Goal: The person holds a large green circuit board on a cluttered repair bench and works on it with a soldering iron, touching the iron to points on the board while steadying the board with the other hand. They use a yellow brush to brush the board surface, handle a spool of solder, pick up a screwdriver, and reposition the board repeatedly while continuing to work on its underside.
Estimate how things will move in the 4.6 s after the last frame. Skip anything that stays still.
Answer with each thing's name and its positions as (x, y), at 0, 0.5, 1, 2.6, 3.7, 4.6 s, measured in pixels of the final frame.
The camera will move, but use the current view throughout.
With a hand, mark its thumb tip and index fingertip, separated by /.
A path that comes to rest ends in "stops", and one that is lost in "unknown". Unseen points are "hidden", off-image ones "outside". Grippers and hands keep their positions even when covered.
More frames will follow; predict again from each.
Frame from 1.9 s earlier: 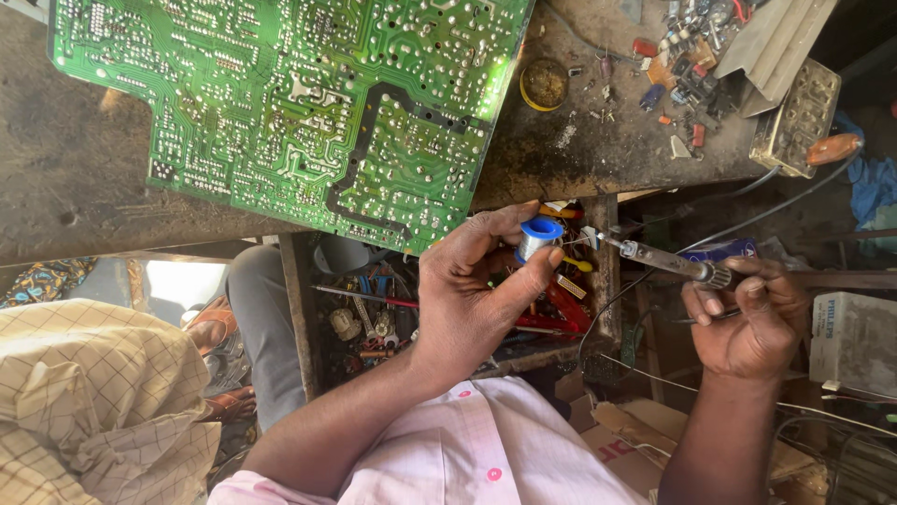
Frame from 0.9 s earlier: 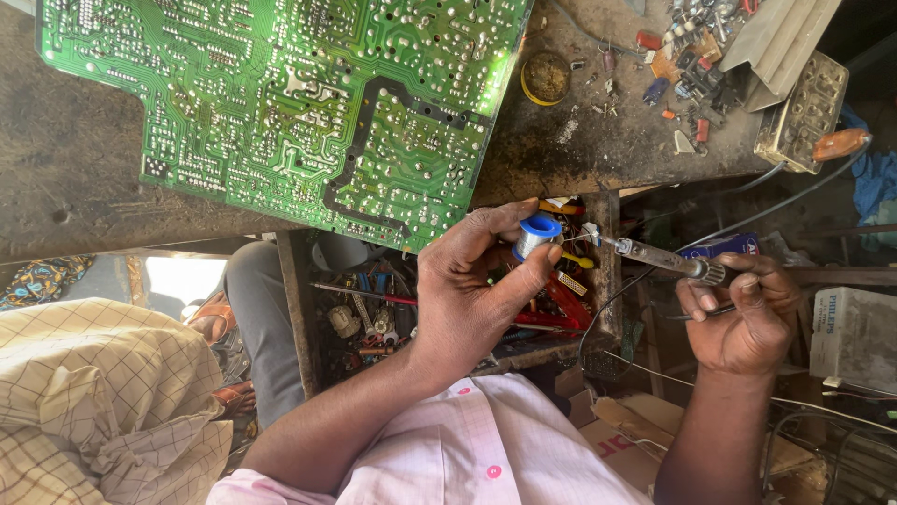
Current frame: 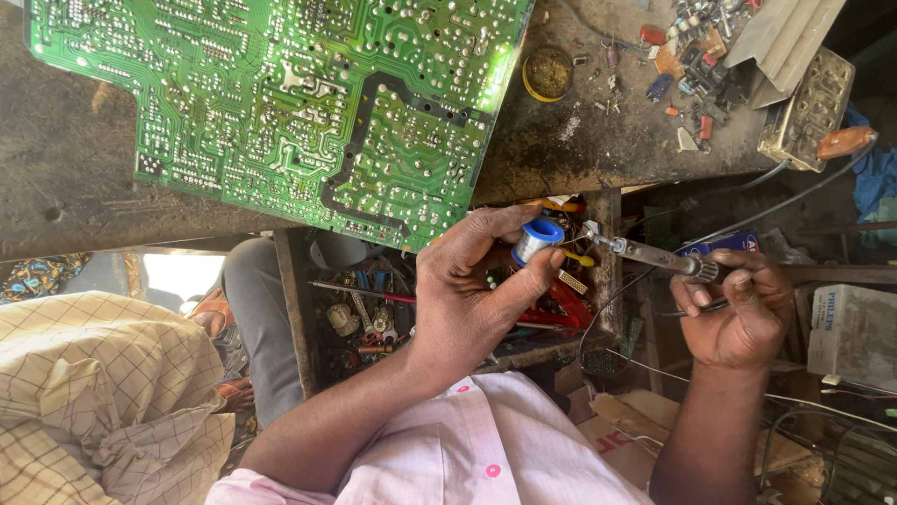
large green circuit board: (293, 91) (293, 91) (293, 91) (293, 91) (275, 84) (277, 87)
soldering iron: (676, 262) (673, 262) (672, 264) hidden (699, 130) (679, 122)
blue solder spool: (537, 241) (538, 240) (538, 238) (554, 122) stops
left hand: (556, 260)/(540, 215) (555, 259)/(542, 216) (555, 257)/(540, 212) (411, 268)/(411, 274) (408, 241)/(407, 214) (438, 279)/(425, 219)

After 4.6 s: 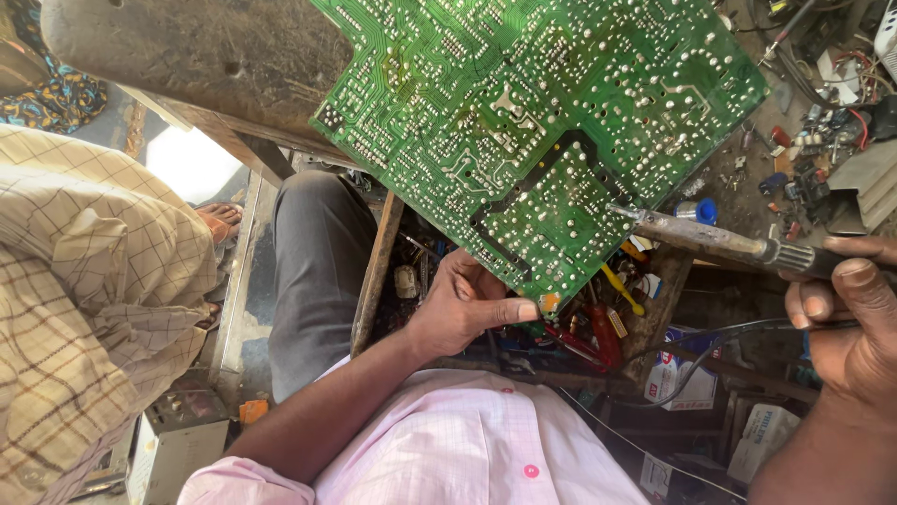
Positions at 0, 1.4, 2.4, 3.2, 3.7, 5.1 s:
large green circuit board: (533, 115) (534, 91) (531, 88) stops
soldering iron: (764, 250) (767, 210) (760, 201) (752, 194) (740, 219) (732, 209)
left hand: (530, 311)/(534, 252) (515, 216)/(499, 184) (498, 229)/(499, 185) (494, 206)/(542, 180) (508, 215)/(536, 185) (510, 222)/(527, 187)
right hand: (852, 277)/(835, 277) (874, 206)/(856, 219) (833, 192)/(819, 172) (821, 188)/(801, 162) (804, 229)/(793, 208) (791, 220)/(784, 197)

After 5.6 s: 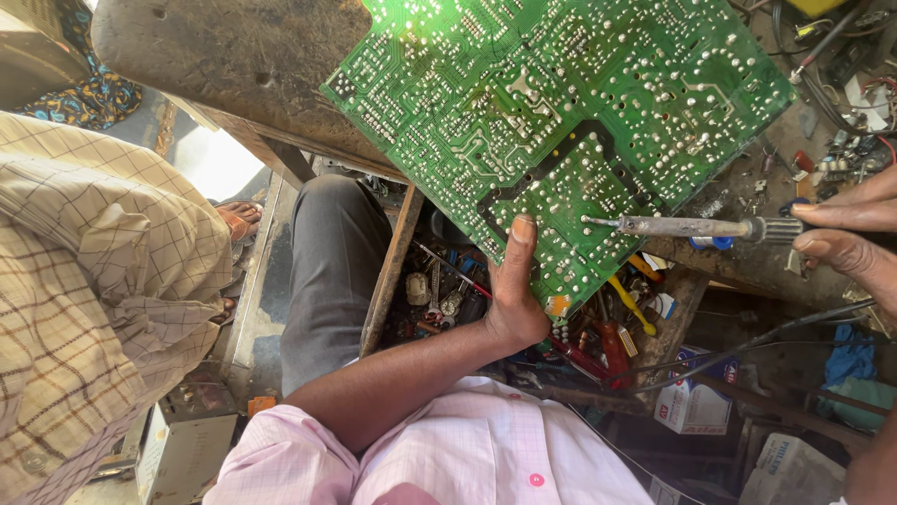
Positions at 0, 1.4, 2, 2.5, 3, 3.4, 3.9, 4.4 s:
soldering iron: (746, 229) (743, 232) (737, 248) (732, 250) (727, 243) (722, 238) stops
left hand: (521, 231)/(553, 212) (544, 252)/(529, 207) (538, 253)/(529, 212) (532, 247)/(526, 207) (479, 228)/(523, 191) (555, 290)/(558, 241) (551, 278)/(543, 252) (598, 344)/(577, 234)
right hand: (809, 239)/(792, 207) (808, 249)/(804, 228) (801, 272)/(801, 252) (789, 271)/(789, 255) (777, 255)/(784, 246) (770, 245)/(779, 232) (758, 244)/(772, 228) (765, 239)/(775, 229)

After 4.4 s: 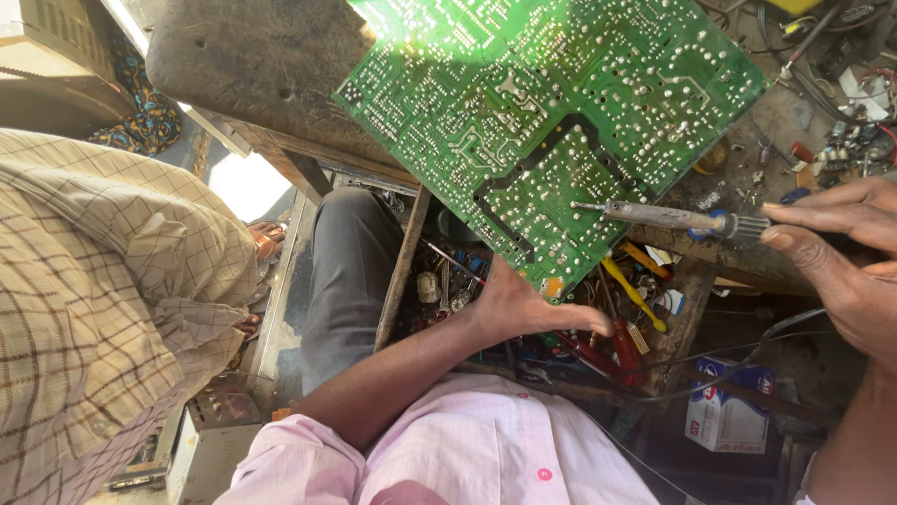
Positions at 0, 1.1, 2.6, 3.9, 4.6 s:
large green circuit board: (541, 101) (547, 112) (552, 114) (541, 101) (512, 59)
soldering iron: (720, 223) (724, 221) (722, 224) (685, 236) outside
left hand: (603, 334)/(578, 228) (612, 260)/(610, 252) (608, 264)/(622, 254) (570, 290)/(562, 231) (576, 271)/(550, 263)
right hand: (766, 226)/(776, 216) (773, 231)/(779, 217) (771, 238)/(772, 222) (715, 245)/(718, 223) outside

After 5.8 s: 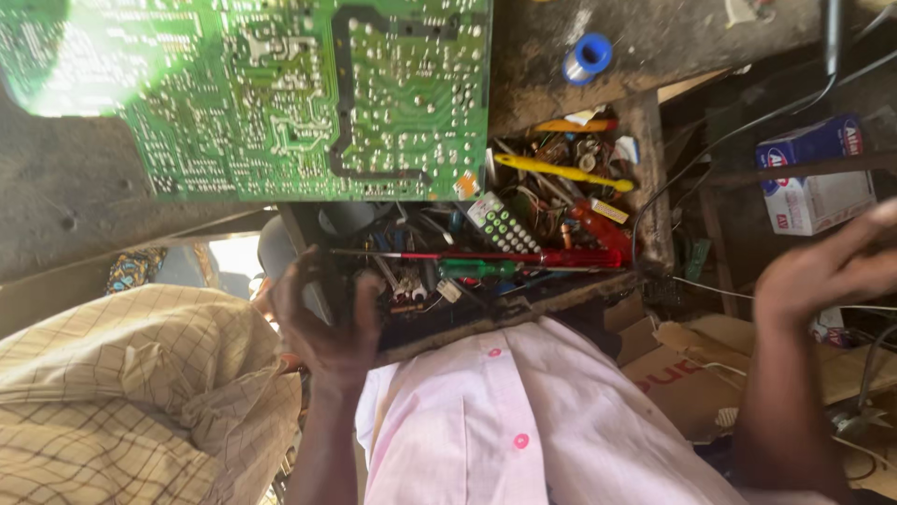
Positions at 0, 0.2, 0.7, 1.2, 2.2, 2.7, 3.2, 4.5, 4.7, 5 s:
small blue-grey screwdriver: hidden hidden hidden hidden hidden hidden (544, 273) outside outside outside
green-handled screwdriver: (479, 268) (479, 268) (479, 268) (479, 268) (479, 268) (498, 291) (490, 297) stops
left hand: (376, 274)/(298, 263) (360, 270)/(303, 257) (366, 263)/(316, 251) (368, 266)/(320, 254) (366, 264)/(320, 252) (383, 265)/(337, 243) (385, 268)/(345, 247) stops
right hand: (870, 201)/(864, 190) (694, 269)/(691, 264) (563, 269)/(571, 253) (548, 272)/(558, 253) (548, 301)/(553, 277) (556, 294)/(549, 266) (565, 284)/(542, 259) outside outside outside

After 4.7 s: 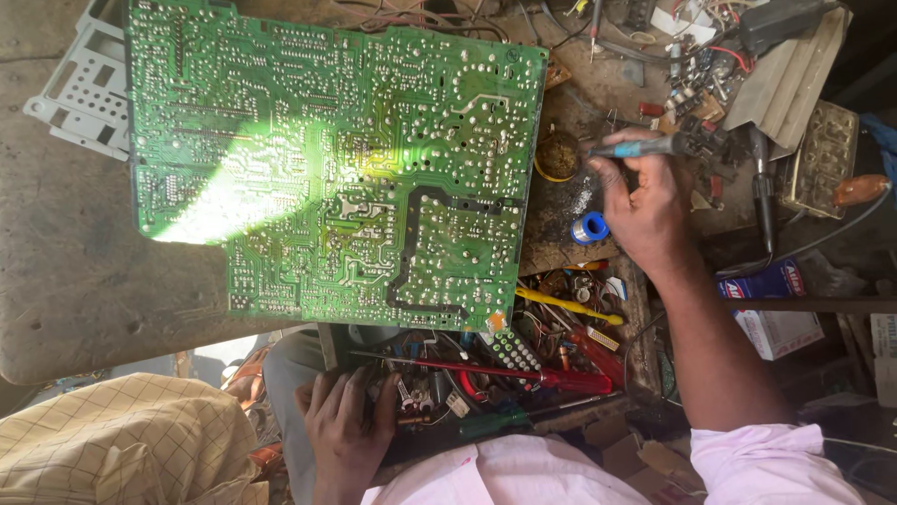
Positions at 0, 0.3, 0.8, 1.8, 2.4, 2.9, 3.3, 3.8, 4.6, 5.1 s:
small blue-grey screwdriver: (634, 149) (627, 149) (643, 136) (634, 168) (667, 169) (632, 161) (648, 145) (595, 272) (562, 285) (559, 289)
right hand: (593, 162)/(612, 144) (592, 161)/(610, 149) (605, 150)/(618, 131) (604, 169)/(619, 152) (622, 171)/(646, 156) (600, 167)/(619, 149) (611, 153)/(630, 142) (574, 262)/(597, 249) (537, 275)/(554, 276) (538, 277)/(554, 276)

